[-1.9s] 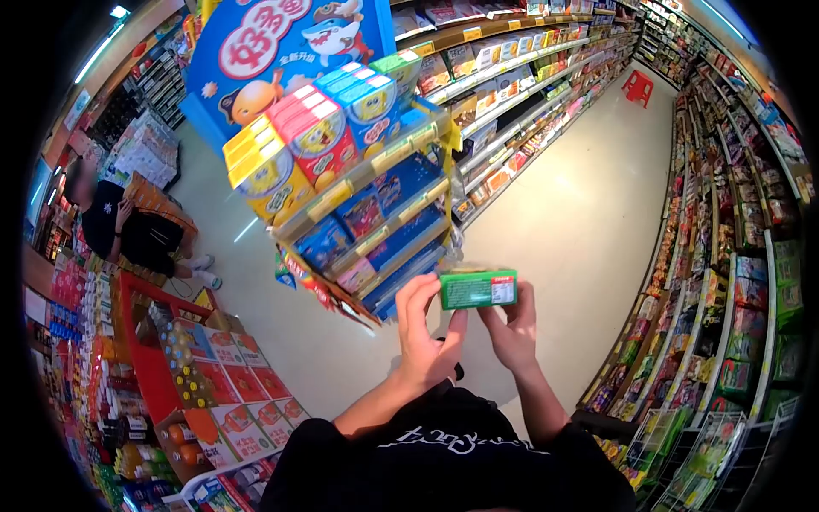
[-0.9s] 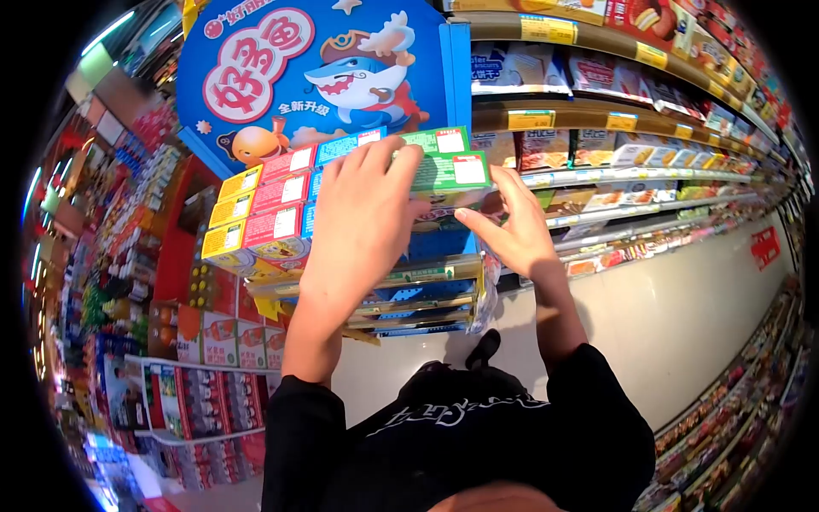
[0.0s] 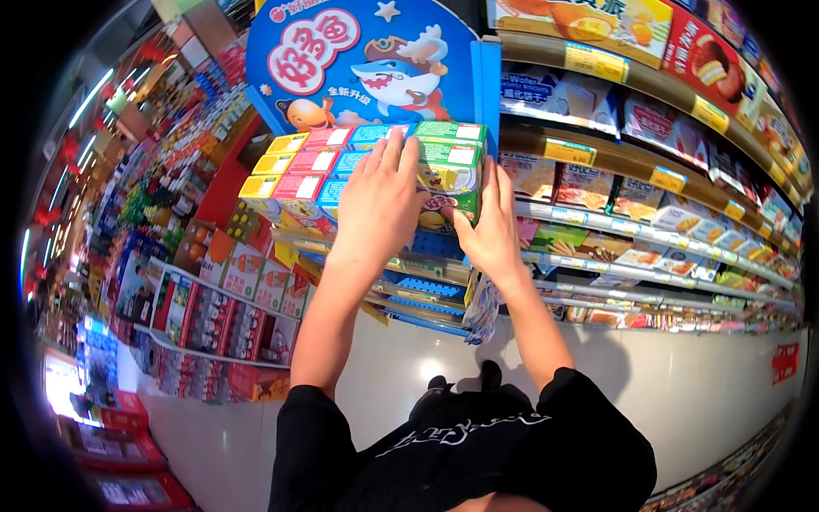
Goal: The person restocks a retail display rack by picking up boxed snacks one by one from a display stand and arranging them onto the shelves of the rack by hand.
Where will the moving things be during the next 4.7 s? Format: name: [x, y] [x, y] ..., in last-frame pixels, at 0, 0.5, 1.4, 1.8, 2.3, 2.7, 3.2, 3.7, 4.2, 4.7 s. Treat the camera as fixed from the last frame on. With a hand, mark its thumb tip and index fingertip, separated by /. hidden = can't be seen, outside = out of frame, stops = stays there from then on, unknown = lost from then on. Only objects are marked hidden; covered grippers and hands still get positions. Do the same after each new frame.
green snack box: [448, 177] [440, 191] [447, 187] stops
green snack box: hidden hidden [174, 331] [174, 331] [174, 331] [172, 331] [174, 327] [182, 307] [231, 339] [296, 357]
left hand: [418, 188]/[412, 141] [353, 266]/[324, 229] [262, 403]/[252, 386] [204, 373]/[195, 360] [183, 342]/[182, 342] [172, 331]/[169, 334] [174, 327]/[173, 328] [176, 316]/[179, 311] [225, 354]/[231, 346] [283, 371]/[288, 355]
right hand: [452, 211]/[492, 158] [440, 229]/[495, 157] [273, 405]/[273, 388] [212, 373]/[209, 361] [179, 340]/[176, 329] [171, 327]/[174, 319] [171, 329]/[175, 321] [174, 315]/[179, 308] [226, 359]/[234, 349] [295, 386]/[302, 381]

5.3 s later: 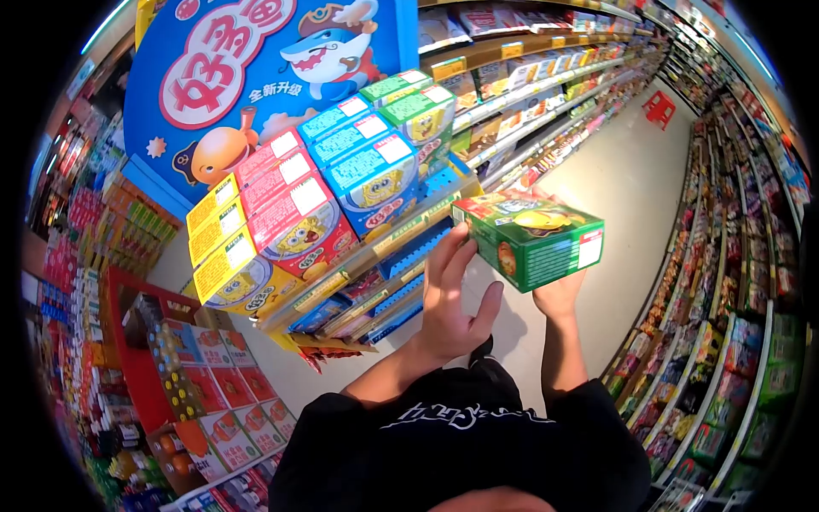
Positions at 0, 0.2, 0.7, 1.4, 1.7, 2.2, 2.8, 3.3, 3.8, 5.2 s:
green snack box: [527, 237] [502, 180] [441, 138] [432, 148] [441, 148] stops
blue snack box: [200, 499] [200, 499] [200, 499] [200, 499] [200, 499] [200, 499] [200, 499] [200, 499] [198, 499] outside
left hand: [493, 285]/[470, 241] [481, 239]/[448, 189] [459, 204]/[418, 177] [443, 228]/[404, 210] [420, 336]/[384, 324] [353, 492]/[314, 494] [260, 509]/outside [226, 509]/outside outside outside
right hand: [519, 247]/[548, 198] [495, 195]/[498, 154] [463, 166]/[457, 131] [454, 179]/[456, 147] [473, 225]/[497, 199] [315, 506]/[297, 504] outside outside/[201, 507] outside/[193, 509] outside

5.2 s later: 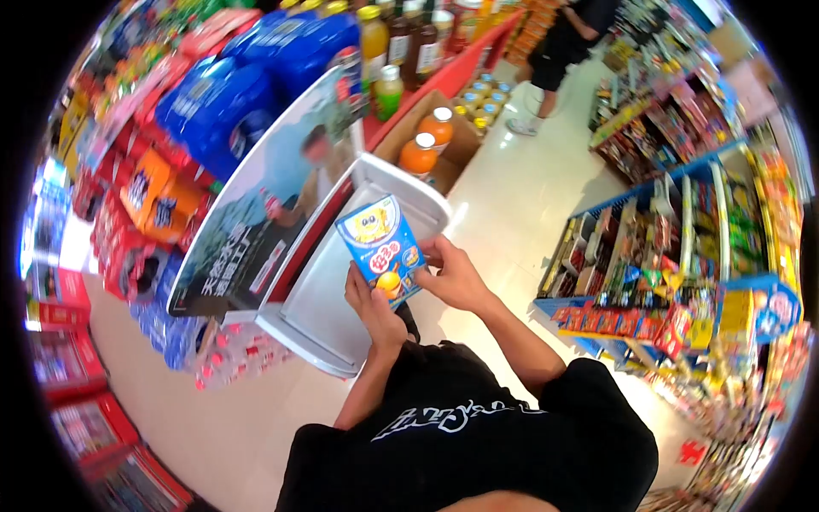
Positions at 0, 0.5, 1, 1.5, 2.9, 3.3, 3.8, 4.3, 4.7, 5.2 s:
green snack box: hidden [560, 357] [614, 431] [674, 419] [700, 372] hidden hidden hidden hidden hidden
blue snack box: [383, 250] [527, 378] [582, 439] [654, 430] [684, 379] [686, 365] [688, 359] [685, 357] [688, 358] [697, 363]
left hand: [377, 289]/[356, 262] [520, 426]/[525, 390] [576, 461]/[602, 441] [650, 430]/[672, 414] [698, 380]/[706, 360] [698, 373]/[702, 357] [701, 371]/[701, 358] [698, 370]/[694, 364] [698, 375]/[701, 363] [708, 379]/[715, 361]
right hand: [415, 274]/[418, 250] [541, 425]/[562, 409] [580, 467]/[595, 458] [652, 440]/[659, 439] [697, 382]/[705, 376] [692, 374]/[698, 365] [701, 371]/[704, 365] [693, 392]/[700, 379] [693, 396]/[698, 382] [705, 400]/[709, 395]

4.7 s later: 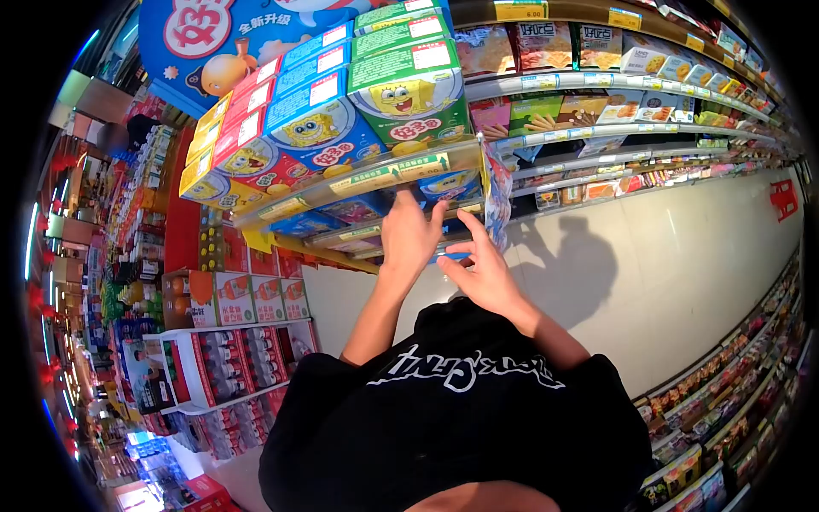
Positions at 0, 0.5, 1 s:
left hand: [443, 207]/[410, 193] [457, 194]/[429, 153] [445, 197]/[423, 153]
right hand: [441, 264]/[462, 217] [461, 252]/[466, 229] [478, 245]/[487, 230]

